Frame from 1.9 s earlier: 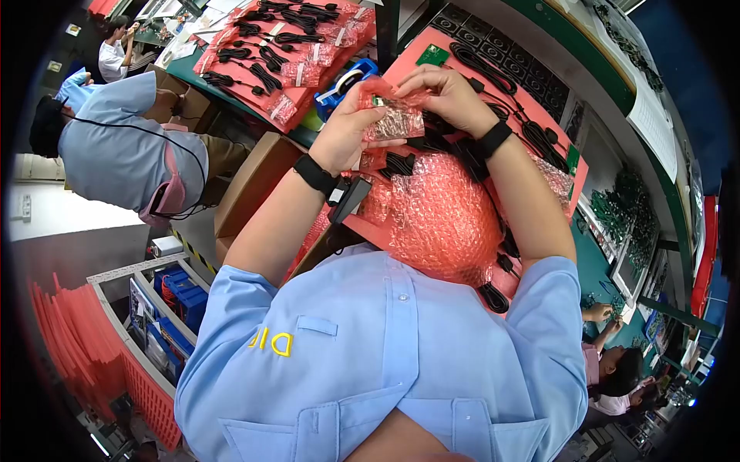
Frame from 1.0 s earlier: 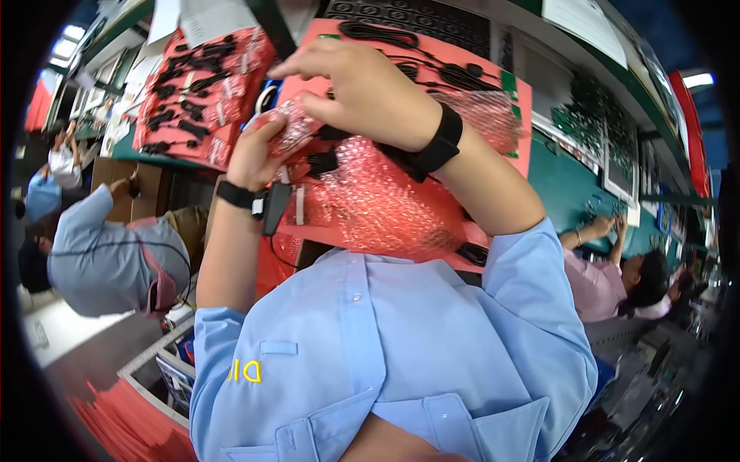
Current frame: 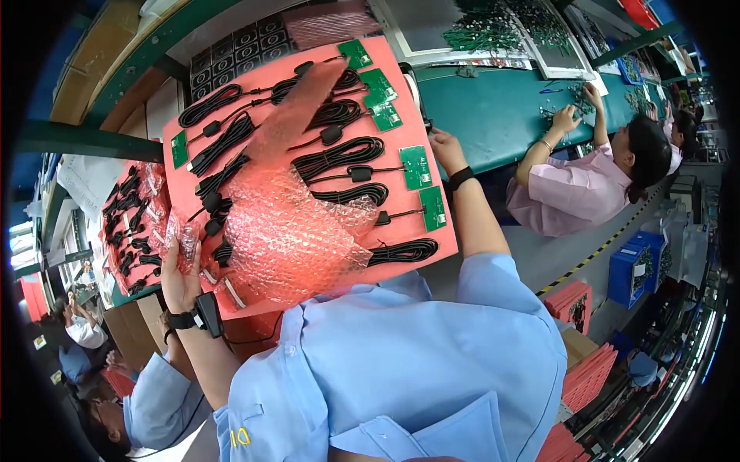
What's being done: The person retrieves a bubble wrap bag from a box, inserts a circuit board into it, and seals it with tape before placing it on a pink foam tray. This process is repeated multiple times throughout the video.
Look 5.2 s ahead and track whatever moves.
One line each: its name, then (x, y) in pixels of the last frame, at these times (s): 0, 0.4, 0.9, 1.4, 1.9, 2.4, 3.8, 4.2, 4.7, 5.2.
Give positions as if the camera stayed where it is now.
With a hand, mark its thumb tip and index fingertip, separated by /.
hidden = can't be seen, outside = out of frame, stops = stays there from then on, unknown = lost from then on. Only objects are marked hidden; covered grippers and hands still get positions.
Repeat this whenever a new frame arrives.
bubble-wrapped circuit board with cable: (183, 239) (193, 246) (208, 235) (213, 239) (192, 216) (206, 224) stops
stack of pink bubble bags: (289, 237) (289, 237) (289, 237) (289, 237) (289, 237) (286, 235) (312, 233) (307, 243) (315, 238) (303, 237)
pink bubble wrap bag: (341, 21) (341, 21) (341, 21) (341, 21) (341, 21) (341, 21) (341, 21) (279, 69) (357, 12) hidden
strip of white tape: hidden (472, 100) (213, 239) (212, 240) (189, 217) (202, 225) stops
left hand: (172, 241)/(180, 229) (185, 254)/(186, 241) (204, 262)/(200, 246) (199, 259)/(198, 241) (186, 233)/(155, 220) (278, 282)/(281, 244) (292, 266)/(295, 241) (323, 253)/(300, 245) (309, 256)/(253, 278) (324, 275)/(269, 284)
right hand: (425, 136)/(421, 135) (467, 109)/(470, 109) (197, 261)/(187, 216) (221, 255)/(177, 244) (214, 223)/(174, 166) (310, 301)/(285, 250) (331, 55)/(317, 50) (325, 75)/(310, 66) (366, 10)/outside (362, 276)/(339, 266)

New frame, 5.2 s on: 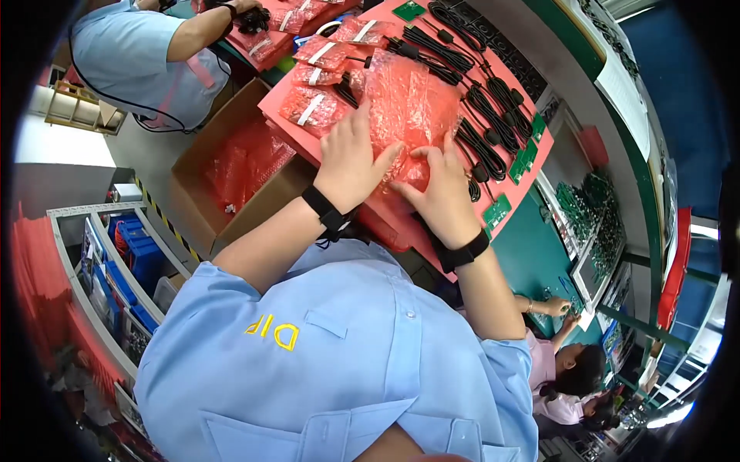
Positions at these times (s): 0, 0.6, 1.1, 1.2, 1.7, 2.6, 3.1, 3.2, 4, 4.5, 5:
stack of pink bubble bags: (407, 115) (344, 81) (198, 96) (219, 111) (236, 143) hidden hidden hidden (255, 211) stops
pink bubble wrap bag: (593, 147) (593, 147) (593, 147) (593, 147) (593, 147) (587, 141) (585, 139) (587, 139) (438, 316) (294, 296) (430, 189)
pink bubble wrap bag: hidden hidden hidden hidden (201, 134) (230, 284) (294, 304) (301, 301) (313, 265) (297, 291) (348, 241)
left hand: (396, 148)/(358, 99) (357, 117)/(360, 95) (218, 112)/(220, 101) (229, 131)/(220, 122) (217, 134)/(210, 142) (244, 285)/(241, 282) (313, 305)/(305, 304) (319, 298)/(312, 298) (318, 271)/(326, 261) (322, 309)/(305, 288) (395, 273)/(374, 228)
right hand: (416, 181)/(420, 155) (364, 163)/(356, 151) (365, 175)/(345, 155) (400, 184)/(387, 164) (561, 202)/(566, 191) (575, 123)/(581, 122) (586, 144)/(590, 142) (586, 141)/(589, 139) (477, 263)/(485, 255) (304, 260)/(313, 258) (436, 197)/(431, 141)

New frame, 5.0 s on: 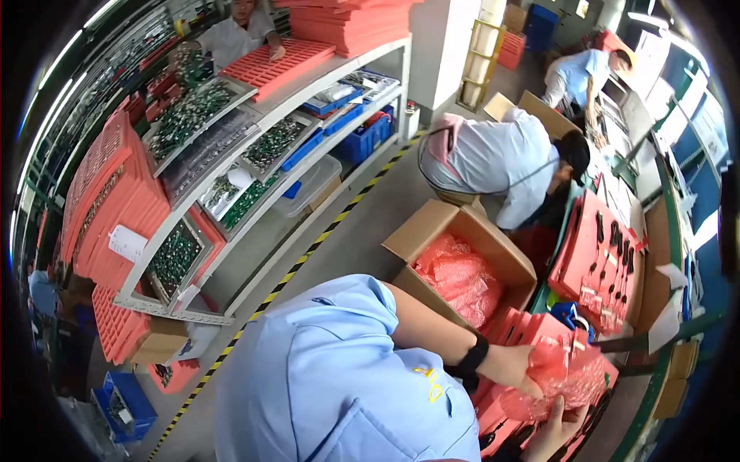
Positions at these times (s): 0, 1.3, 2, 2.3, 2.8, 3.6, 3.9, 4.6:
green circuit board with cable: hidden (620, 345) (614, 351) (597, 335) (602, 330) (600, 331) (599, 337) (592, 331)
pink bubble wrap bag: (572, 387) (564, 343) stops
pink bubble wrap bag: (548, 364) (592, 314) (605, 298) (602, 330) (601, 328) (608, 332) (606, 337) (597, 332)
left hand: (543, 392)/(558, 373) (596, 332)/(595, 336) (614, 298)/(615, 301) (608, 331)/(605, 340) (610, 325)/(609, 335) (613, 325)/(611, 334) (613, 330)/(614, 333) (615, 320)/(616, 329)
right hand: (560, 393)/(579, 377) (610, 354)/(610, 353) (608, 359)/(608, 357) (597, 349)/(598, 347) (598, 346)/(601, 343) (599, 341)/(614, 336) (615, 339)/(621, 343) (597, 345)/(604, 336)

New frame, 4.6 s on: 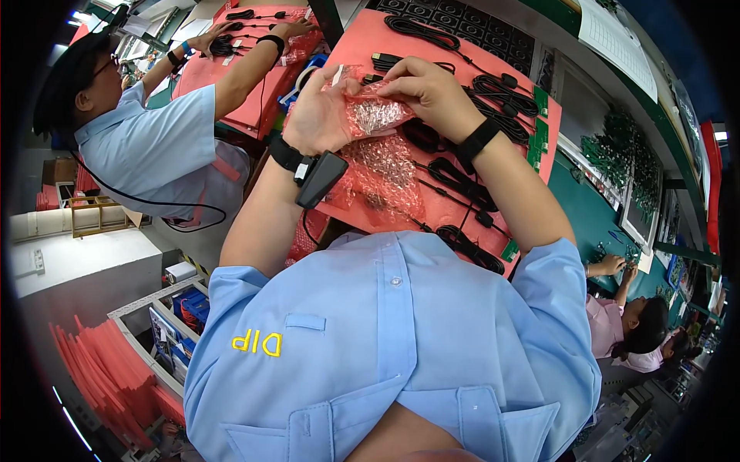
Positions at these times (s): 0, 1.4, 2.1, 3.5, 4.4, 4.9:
green circuit board with cable: (373, 110) (351, 78) (405, 110) (368, 39) (375, 32) (375, 32)
green circuit board with cable: (541, 100) (541, 100) (541, 100) (541, 100) (541, 99) (559, 76)
pink bubble wrap bag: (384, 179) (384, 179) (384, 179) (384, 179) (450, 107) (512, 131)
pink bubble wrap bag: (373, 110) (351, 78) (405, 110) (368, 39) (375, 32) (375, 32)
strip of white tape: hidden (517, 171) (409, 121) (370, 37) (375, 32) (375, 32)
left hand: (352, 76)/(370, 67) (353, 70)/(358, 66) (399, 122)/(399, 99) (325, 123)/(317, 117) (439, 100)/(452, 89) (507, 110)/(520, 113)
right hand: (399, 97)/(382, 91) (520, 176)/(520, 179) (416, 125)/(435, 80) (369, 25)/outside (543, 90)/(552, 70) (559, 65)/(556, 59)

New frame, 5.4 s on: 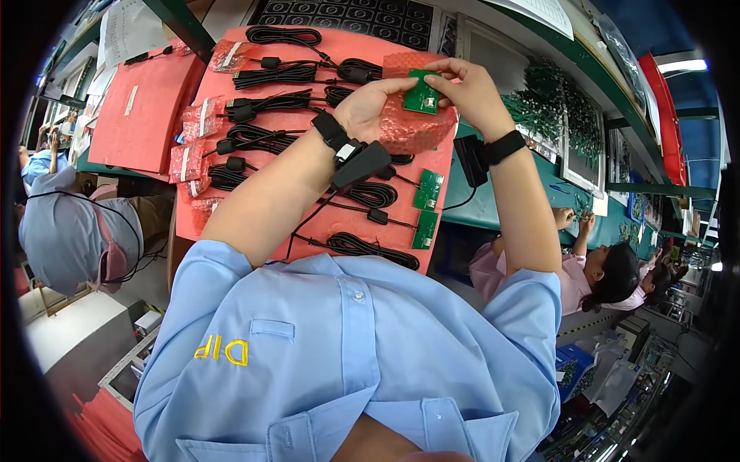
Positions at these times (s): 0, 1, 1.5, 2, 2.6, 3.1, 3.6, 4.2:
green circuit board with cable: (422, 91) (428, 109) (425, 115) (420, 107) (425, 118) (427, 117) (428, 112) (434, 104)
pink bubble wrap bag: (414, 110) (425, 104) (424, 109) (424, 99) (426, 118) (427, 117) (427, 112) (432, 105)
left hand: (411, 81)/(436, 88) (410, 103)/(429, 104) (413, 94)/(431, 97) (415, 84)/(435, 90) (416, 101)/(429, 101) (407, 86)/(423, 93) (430, 92)/(436, 103) (423, 91)/(431, 97)
right hand: (428, 83)/(425, 69) (441, 110)/(450, 100) (443, 111)/(448, 100) (437, 94)/(448, 88) (442, 101)/(438, 97) (452, 109)/(443, 105) (457, 108)/(450, 103) (456, 94)/(446, 96)

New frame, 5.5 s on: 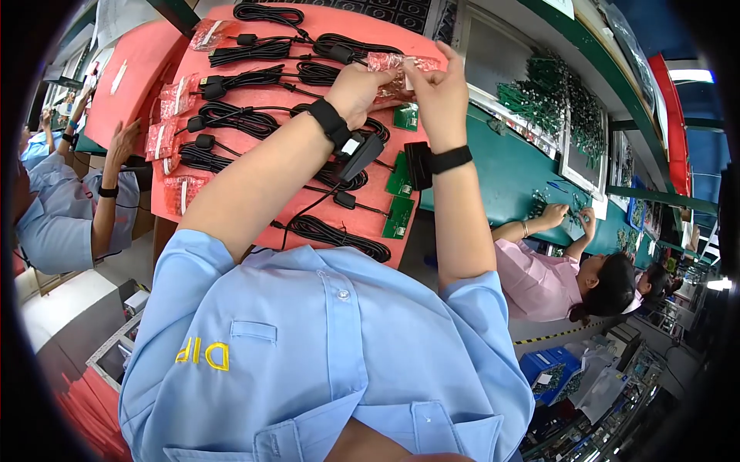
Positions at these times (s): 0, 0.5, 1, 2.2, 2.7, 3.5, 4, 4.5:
green circuit board with cable: (399, 79) (394, 87) (404, 80) hidden hidden (398, 51) stops
green circuit board with cable: hidden hidden hidden hidden hidden (424, 60) (397, 116) (392, 117)
pink bubble wrap bag: (399, 79) (394, 87) (404, 80) hidden hidden (398, 51) stops
pink bubble wrap bag: hidden hidden hidden (225, 239) (178, 241) (355, 141) (391, 134) (394, 110)
strip of white tape: (408, 75) (402, 81) (406, 78) hidden hidden (406, 47) stops
left hand: (394, 72)/(404, 75) (390, 76)/(401, 78) (396, 72)/(403, 71) (243, 243)/(242, 243) (158, 238)/(165, 229) (352, 128)/(370, 125) (383, 112)/(409, 108) (383, 106)/(407, 108)
right hand: (413, 68)/(435, 48) (406, 93)/(410, 61) (414, 85)/(407, 69) (471, 118)/(491, 101) (448, 128)/(452, 121) (437, 53)/(435, 45) (418, 141)/(398, 121) (405, 141)/(402, 124)

